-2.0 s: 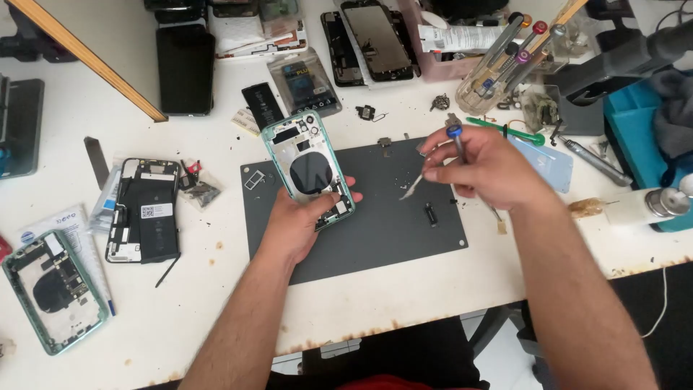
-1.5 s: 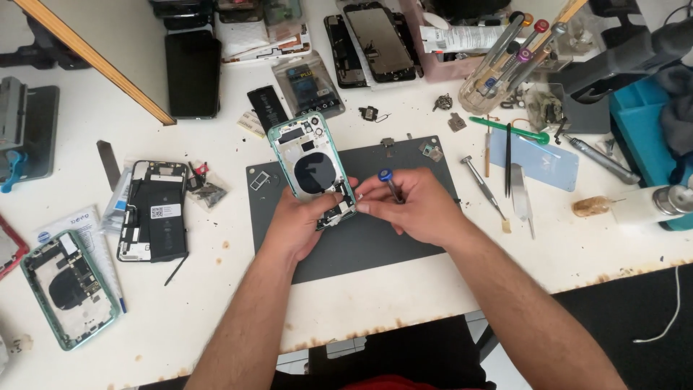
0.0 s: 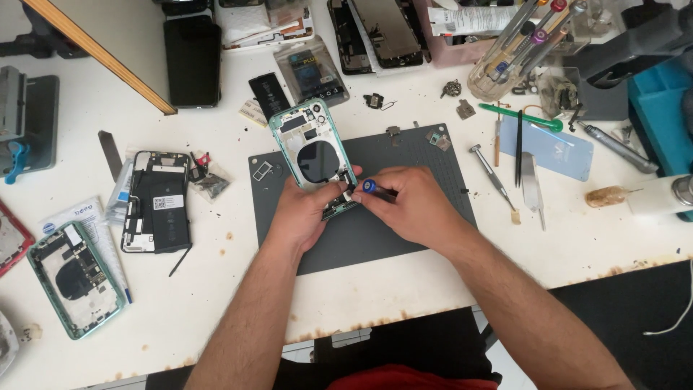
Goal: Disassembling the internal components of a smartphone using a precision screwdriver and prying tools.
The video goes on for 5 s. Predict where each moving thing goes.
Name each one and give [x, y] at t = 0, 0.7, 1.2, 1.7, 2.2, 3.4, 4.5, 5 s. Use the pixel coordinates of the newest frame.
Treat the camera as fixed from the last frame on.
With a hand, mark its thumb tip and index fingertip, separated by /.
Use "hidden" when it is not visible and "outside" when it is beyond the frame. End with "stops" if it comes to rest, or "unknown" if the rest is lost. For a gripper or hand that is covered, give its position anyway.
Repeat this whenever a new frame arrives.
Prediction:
blue-capped precision screwdriver: [382, 193] [370, 182] [369, 178] [367, 177] [381, 178] [365, 196] [361, 207] [355, 201]
right hand: [359, 194]/[354, 191] [357, 194]/[360, 192] [359, 197]/[361, 191] [359, 196]/[360, 190] [365, 187]/[372, 192] [358, 201]/[354, 188] [364, 208]/[352, 194] [358, 205]/[356, 198]

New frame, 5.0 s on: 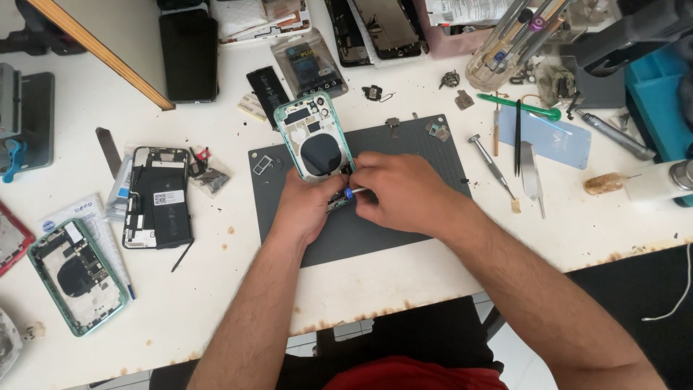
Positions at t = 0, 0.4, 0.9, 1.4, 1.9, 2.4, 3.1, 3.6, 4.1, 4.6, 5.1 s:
blue-capped precision screwdriver: [357, 192] [361, 191] [365, 197] [365, 201] [514, 144] [515, 107] [474, 152] [480, 127] [434, 147] [487, 92] [478, 107]
thin metal bracket strip: hidden hidden hidden hidden hidden hidden hidden [463, 138] [454, 142] [444, 147] [444, 147]
right hand: [361, 196]/[358, 189] [367, 195]/[360, 188] [366, 195]/[358, 192] [367, 201]/[354, 196] [496, 155]/[497, 161] [505, 122]/[482, 115] [483, 165]/[482, 153] [477, 148]/[472, 138] [446, 158]/[441, 148] [482, 92]/[470, 73] [458, 118]/[468, 88]

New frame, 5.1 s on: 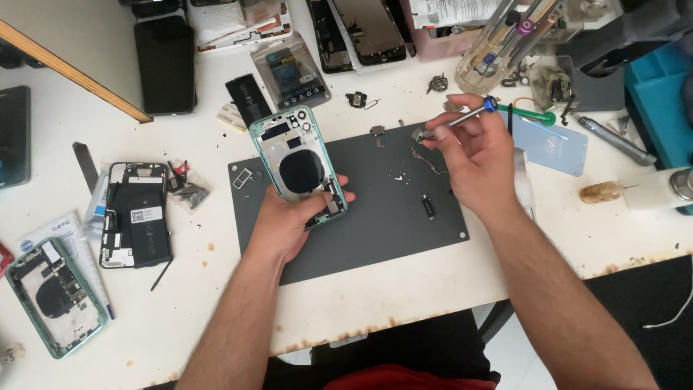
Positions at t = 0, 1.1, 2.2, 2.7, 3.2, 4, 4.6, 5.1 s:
blue-capped precision screwdriver: [460, 119] [431, 132] [428, 135] [433, 129] [435, 120] [431, 123] [413, 146] [364, 189]
right hand: [440, 130]/[449, 100] [417, 147]/[449, 92] [415, 150]/[444, 95] [417, 146]/[454, 89] [412, 135]/[457, 78] [409, 138]/[447, 83] [388, 169]/[432, 101] [355, 204]/[381, 155]

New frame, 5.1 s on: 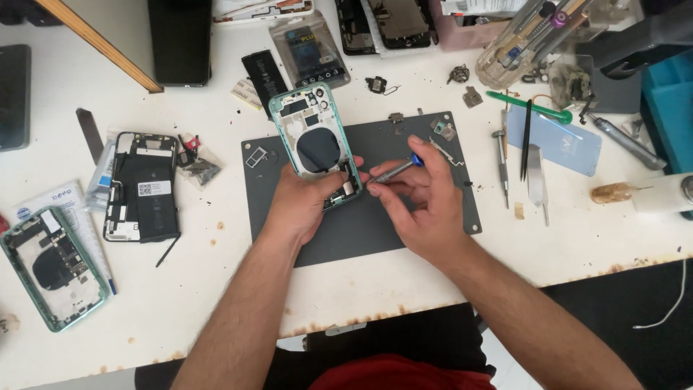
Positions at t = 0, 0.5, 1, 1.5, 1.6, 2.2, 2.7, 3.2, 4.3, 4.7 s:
teal phone housing without logic board: [315, 146] [315, 147] [314, 144] [316, 144] [315, 144] [316, 145] [317, 144] [320, 135] [327, 137] [326, 136]
blue-capped precision screwdriver: [390, 173] [404, 167] [419, 155] [388, 170] [387, 171] [410, 159] [463, 130] [505, 114] [494, 121] [494, 120]
left hand: [362, 178]/[352, 151] [359, 178]/[349, 148] [349, 174]/[354, 159] [352, 175]/[358, 159] [353, 173]/[357, 159] [351, 173]/[357, 158] [345, 171]/[354, 156] [351, 175]/[341, 148] [362, 189]/[331, 158] [362, 188]/[331, 156]
right hand: [378, 188]/[411, 139] [383, 182]/[432, 128] [396, 173]/[448, 111] [370, 194]/[402, 129] [369, 193]/[399, 129] [390, 175]/[431, 112] [442, 137]/[505, 91] [483, 114]/[549, 73] [471, 124]/[531, 83] [472, 124]/[531, 83]

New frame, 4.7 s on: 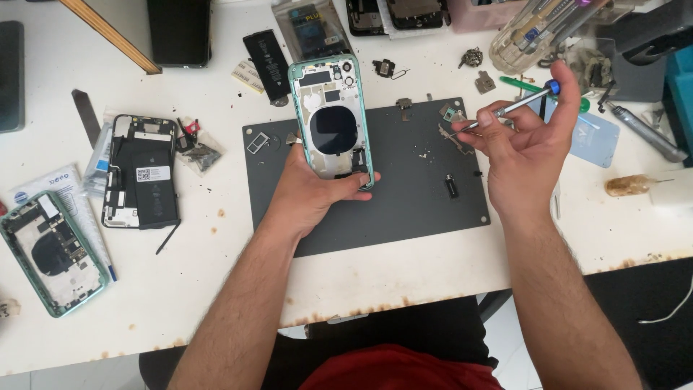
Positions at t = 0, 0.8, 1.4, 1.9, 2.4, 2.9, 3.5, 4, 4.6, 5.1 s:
blue-capped precision screwdriver: [509, 108] [509, 108] [483, 106] [464, 106] [490, 102] [445, 126] [374, 172] [375, 175] stops
left hand: [367, 179]/[336, 145] [361, 163]/[332, 142] [354, 162]/[340, 142] [352, 163]/[338, 140] [347, 160]/[335, 140] [351, 165]/[339, 139] [363, 157]/[342, 146] [343, 161]/[327, 145] [357, 160]/[336, 145] [361, 163]/[343, 143]
right hand: [485, 112]/[551, 68] [484, 113]/[551, 68] [460, 120]/[469, 101] [447, 116]/[452, 105] [468, 111]/[476, 100] [441, 144]/[428, 138] [376, 182]/[353, 162] [376, 185]/[350, 165] stops

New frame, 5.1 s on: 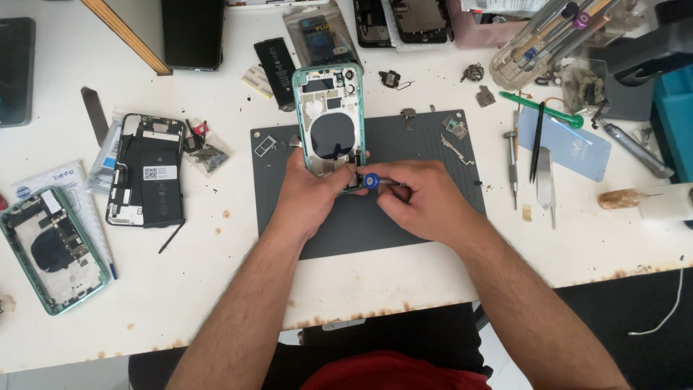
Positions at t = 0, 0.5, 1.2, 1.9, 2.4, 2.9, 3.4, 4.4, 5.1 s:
teal phone housing without logic board: [330, 130] [328, 128] [327, 127] [324, 127] [325, 128] [323, 129] [328, 128] [349, 132] [309, 128]
blue-capped precision screwdriver: [384, 182] [381, 179] [375, 186] [377, 179] [375, 183] [374, 189] [405, 211] [441, 251] [519, 139]
left hand: [370, 167]/[352, 148] [357, 166]/[338, 150] [349, 159]/[325, 146] [349, 166]/[341, 142] [346, 168]/[338, 147] [353, 164]/[340, 143] [354, 180]/[348, 164] [376, 206]/[360, 197] [352, 173]/[346, 148]
right hand: [385, 189]/[361, 174] [366, 190]/[359, 167] [374, 190]/[361, 170] [378, 189]/[357, 167] [379, 189]/[357, 173] [378, 192]/[358, 178] [384, 218]/[371, 190] [388, 240]/[398, 213] [525, 131]/[511, 128]

